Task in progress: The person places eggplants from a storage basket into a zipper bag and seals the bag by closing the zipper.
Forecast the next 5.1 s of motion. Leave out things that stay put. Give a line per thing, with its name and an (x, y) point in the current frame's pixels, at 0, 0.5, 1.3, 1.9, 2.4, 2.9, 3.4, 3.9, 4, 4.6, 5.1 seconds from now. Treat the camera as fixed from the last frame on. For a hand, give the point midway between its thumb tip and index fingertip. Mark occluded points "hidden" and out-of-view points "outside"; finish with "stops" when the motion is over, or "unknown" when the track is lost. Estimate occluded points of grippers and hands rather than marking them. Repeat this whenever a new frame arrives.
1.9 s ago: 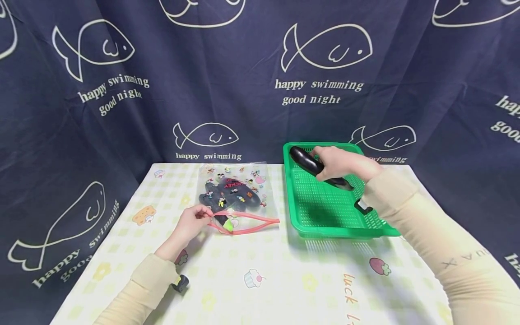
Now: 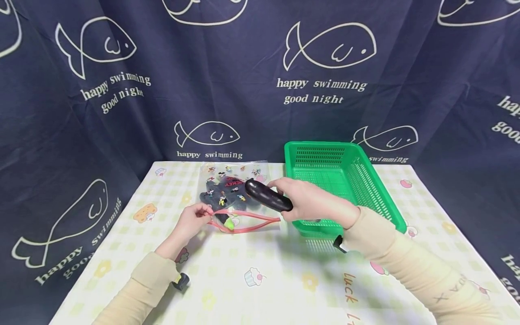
dark purple eggplant: (279, 202) (269, 211) (252, 222) (247, 229) (248, 231) (248, 229) (245, 227) (242, 226) stops
right hand: (280, 202) (271, 212) (259, 225) (252, 231) (251, 233) (250, 230) (245, 226) (241, 225) (241, 225) (241, 231) (252, 241)

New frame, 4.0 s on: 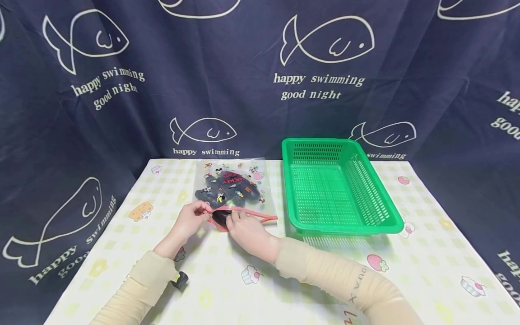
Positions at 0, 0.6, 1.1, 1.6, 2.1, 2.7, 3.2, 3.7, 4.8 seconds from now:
dark purple eggplant: (237, 224) (236, 225) (236, 225) (237, 225) (237, 224) (234, 223) (231, 221) (228, 217) (223, 212)
right hand: (238, 223) (238, 229) (249, 239) (253, 237) (252, 235) (247, 233) (243, 232) (240, 227) (238, 224)

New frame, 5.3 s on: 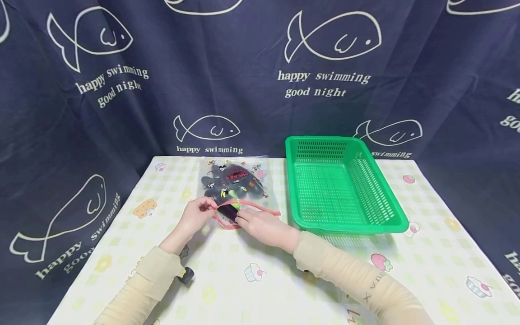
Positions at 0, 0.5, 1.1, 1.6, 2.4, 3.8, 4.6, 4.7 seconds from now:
dark purple eggplant: (227, 209) (222, 204) (218, 198) (217, 196) hidden hidden hidden hidden
left hand: (219, 212) (219, 211) (219, 211) (218, 213) (210, 225) (197, 223) stops
right hand: (244, 223) (237, 220) (232, 216) (229, 224) (212, 224) (199, 221) (205, 218) (207, 218)

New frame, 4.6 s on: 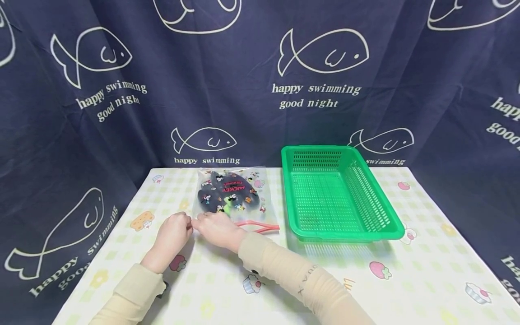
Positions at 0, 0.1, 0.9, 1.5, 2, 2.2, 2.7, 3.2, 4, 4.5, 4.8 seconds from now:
left hand: (192, 231) (193, 230) (201, 228) (204, 227) (202, 228) (202, 229) (199, 231) (216, 229) stops
right hand: (203, 228) (204, 227) (212, 224) (209, 226) (217, 229) (224, 230) (232, 230) (234, 229) (237, 229) (244, 228) (254, 231)

